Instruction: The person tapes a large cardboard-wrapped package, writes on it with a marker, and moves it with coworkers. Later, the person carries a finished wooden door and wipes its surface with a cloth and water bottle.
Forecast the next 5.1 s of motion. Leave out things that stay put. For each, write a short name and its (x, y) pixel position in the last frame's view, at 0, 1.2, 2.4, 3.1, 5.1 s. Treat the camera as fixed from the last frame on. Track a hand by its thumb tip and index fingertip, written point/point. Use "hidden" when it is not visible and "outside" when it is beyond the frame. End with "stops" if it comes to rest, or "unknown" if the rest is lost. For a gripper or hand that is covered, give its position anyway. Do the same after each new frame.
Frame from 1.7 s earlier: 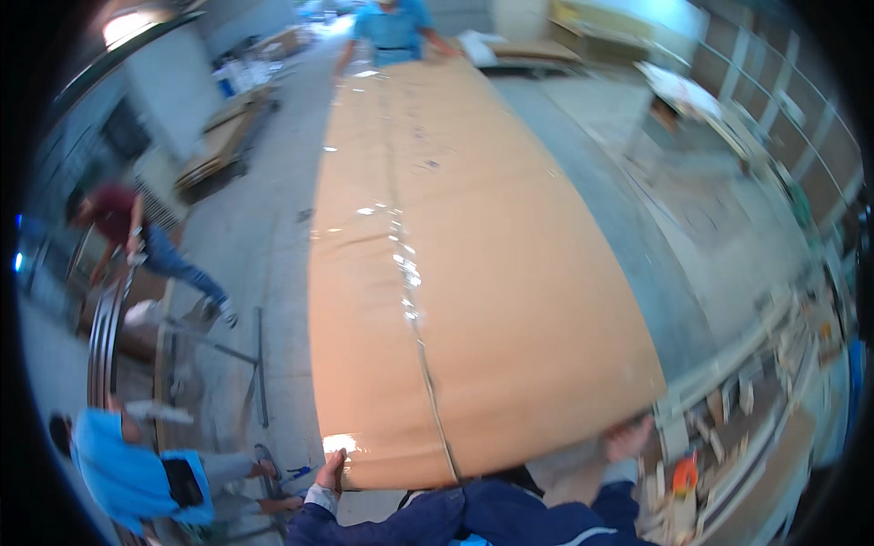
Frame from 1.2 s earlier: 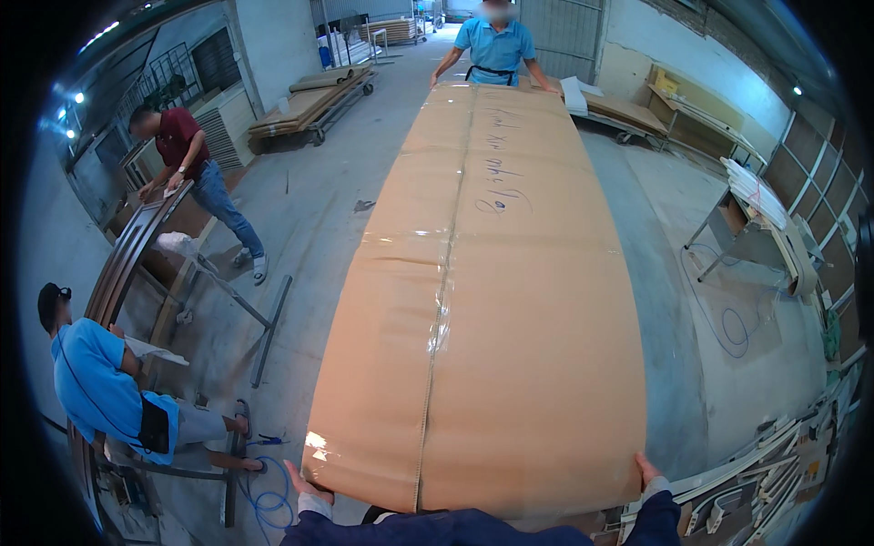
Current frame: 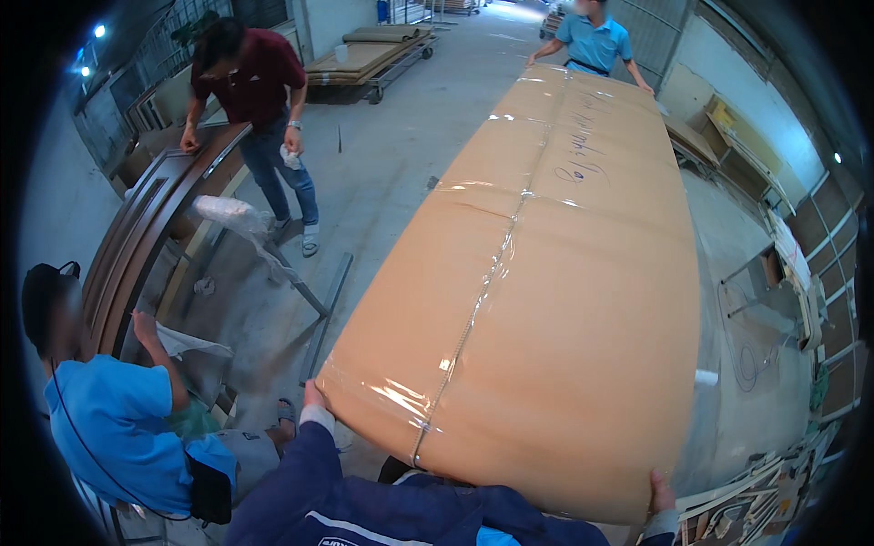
large flat cardboard-wrapped package: (557, 225) (458, 81) (461, 29) (470, 18) (483, 3)
left hand: (314, 377)/(328, 375) (311, 193)/(321, 194) (366, 79)/(372, 82) (392, 50)/(397, 52) (434, 16)/(436, 18)
right hand: (658, 471)/(649, 470) (542, 183)/(547, 206) (496, 66)/(503, 80) (496, 41)/(501, 53) (501, 18)/(503, 24)

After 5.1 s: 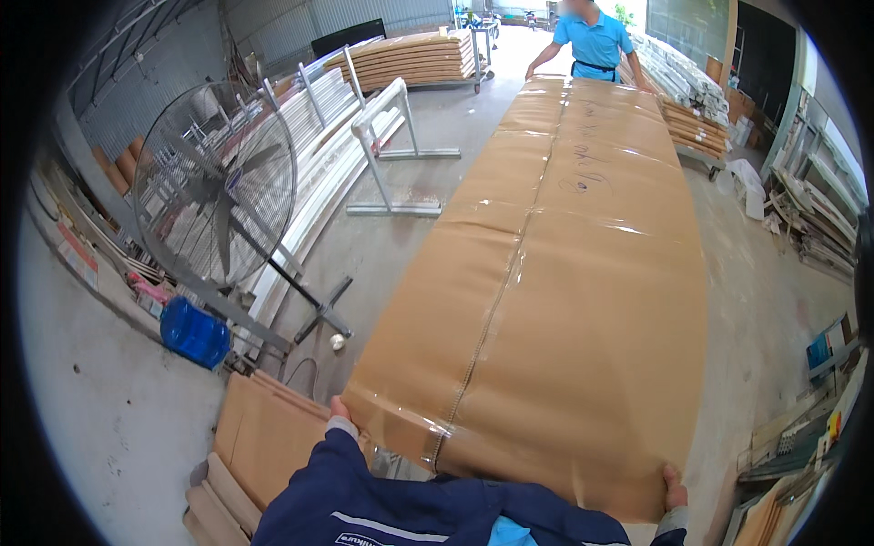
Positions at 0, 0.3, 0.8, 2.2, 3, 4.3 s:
large flat cardboard-wrapped package: (569, 221) (560, 161) (519, 113) (511, 60) (500, 48) (469, 40)
left hand: (339, 390)/(352, 390) (378, 354)/(389, 353) (375, 281)/(387, 278) (494, 158)/(497, 162) (519, 125)/(519, 129) (493, 76)/(492, 82)
right hand: (666, 467)/(661, 478) (698, 366)/(697, 385) (657, 243)/(662, 264) (617, 89)/(625, 105) (585, 62)/(592, 73) (542, 48)/(550, 58)

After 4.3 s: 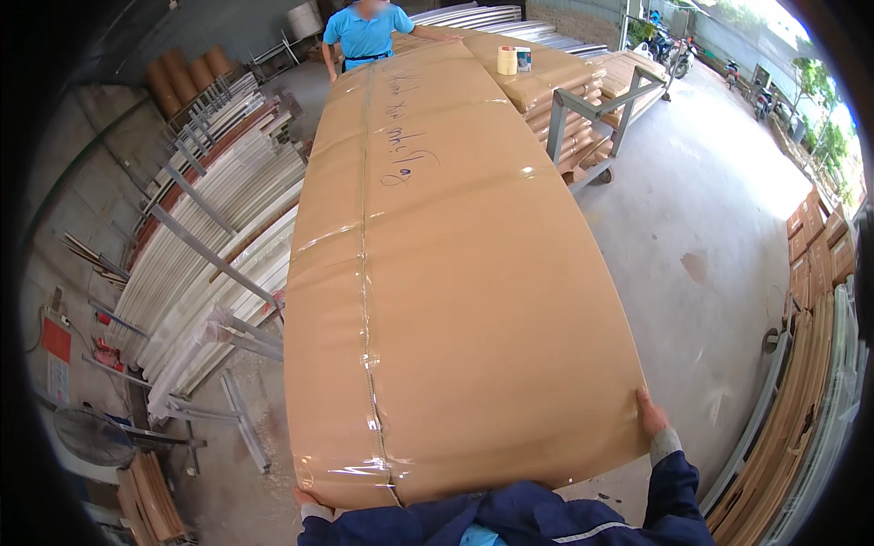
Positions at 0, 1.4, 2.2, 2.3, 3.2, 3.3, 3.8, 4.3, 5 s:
large flat cardboard-wrapped package: (421, 212) (397, 112) (421, 69) (423, 66) (409, 94) (409, 92) (409, 93) (410, 91) (422, 70)
stack of yellowish tape rolls: (507, 60) (507, 60) (507, 60) (507, 60) (502, 38) (484, 42) (467, 51) stops
small blue and white box: (523, 59) (523, 59) (523, 59) (523, 59) (523, 59) (523, 59) (531, 74) (464, 73) (543, 27)
left hand: (293, 481)/(308, 470) (313, 322)/(326, 318) (355, 202)/(365, 204) (356, 192)/(366, 196) (356, 188)/(365, 191) (357, 186)/(366, 189) (356, 189)/(365, 192) (352, 196)/(360, 196) (352, 186)/(362, 189)
right hand: (641, 389)/(639, 409) (548, 158)/(560, 186) (522, 82)/(535, 101) (520, 80)/(533, 98) (497, 53)/(509, 45) (481, 57)/(490, 48) (518, 59)/(538, 50) (463, 50)/(470, 40) (498, 102)/(494, 111)

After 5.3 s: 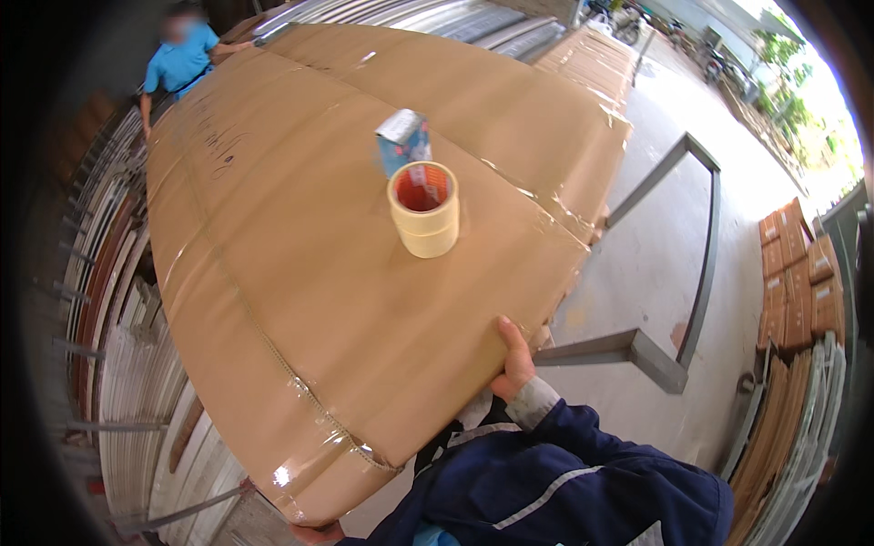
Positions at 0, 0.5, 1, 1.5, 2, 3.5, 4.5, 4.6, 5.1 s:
large flat cardboard-wrapped package: (300, 191) (384, 100) (479, 66) (363, 130) (363, 130) (363, 130) hidden hidden hidden
stack of yellowish tape rolls: (425, 209) (425, 209) (425, 209) (425, 209) (576, 70) (401, 194) outside outside outside
small blue and white box: (403, 142) (403, 142) (403, 142) (403, 142) (403, 142) outside outside outside outside
left hand: (288, 510)/(295, 496) (346, 456)/(355, 444) (532, 312)/(527, 307) (533, 293)/(529, 310) (534, 61)/(500, 43) (421, 537)/outside outside outside outside
right hand: (504, 317)/(488, 315) (593, 205)/(575, 206) (612, 134)/(606, 136) (601, 108)/(629, 111) (555, 80)/(588, 83) (413, 202)/(412, 160) outside outside outside

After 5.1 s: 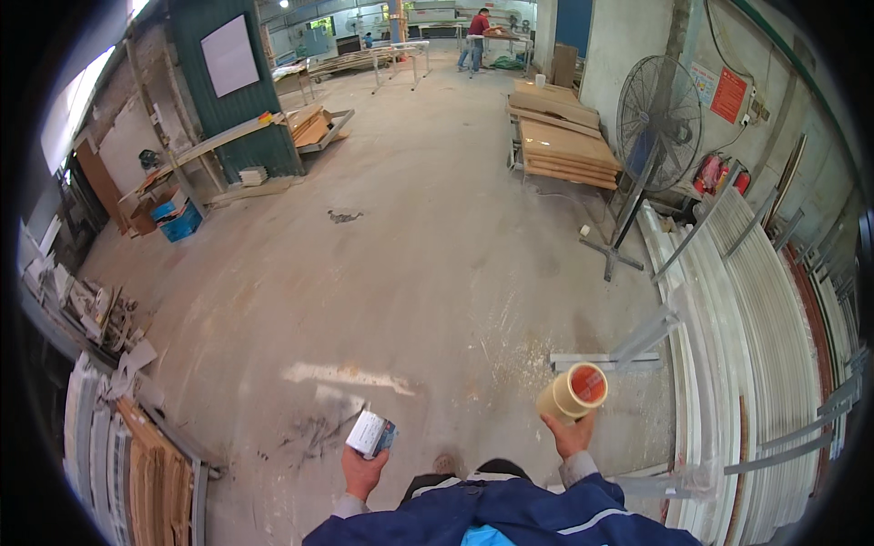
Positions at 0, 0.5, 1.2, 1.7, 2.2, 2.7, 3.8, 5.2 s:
stack of yellowish tape rolls: (574, 392) (562, 231) (552, 155) (520, 108) (504, 93) (512, 87) (533, 99) hidden
small blue and white box: (370, 434) (417, 237) (447, 133) (452, 100) (444, 91) (474, 76) (528, 87) hidden
left hand: (387, 451)/(369, 432) (427, 253)/(409, 244) (450, 142)/(440, 139) (456, 107)/(447, 107) (446, 97)/(439, 96) (474, 80)/(469, 79) (526, 90)/(527, 91) (457, 65)/(453, 67)
right hand: (546, 416)/(580, 392) (542, 243)/(567, 233) (537, 158)/(556, 157) (510, 112)/(523, 112) (497, 96)/(507, 95) (506, 88)/(515, 89) (526, 97)/(533, 100) (494, 82)/(495, 85)

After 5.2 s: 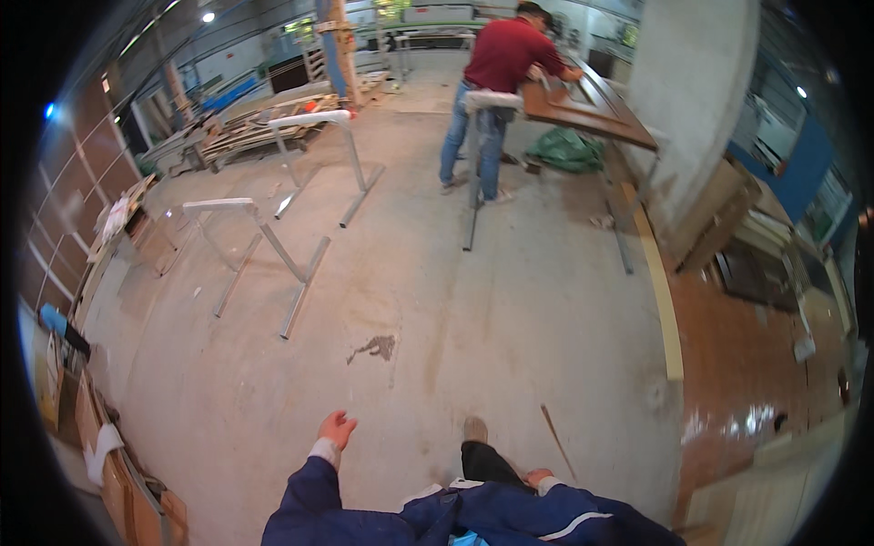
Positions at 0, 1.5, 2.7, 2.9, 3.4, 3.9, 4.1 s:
left hand: (356, 426)/(343, 419) (364, 171)/(363, 178) (400, 104)/(398, 108) (413, 90)/(411, 93) (455, 53)/(454, 55) (462, 36)/(457, 34) (462, 36)/(455, 34)
right hand: (519, 481)/(523, 480) (432, 142)/(438, 147) (465, 81)/(468, 84) (467, 92)/(469, 96) (483, 84)/(484, 85) (498, 71)/(501, 73) (497, 74)/(498, 76)

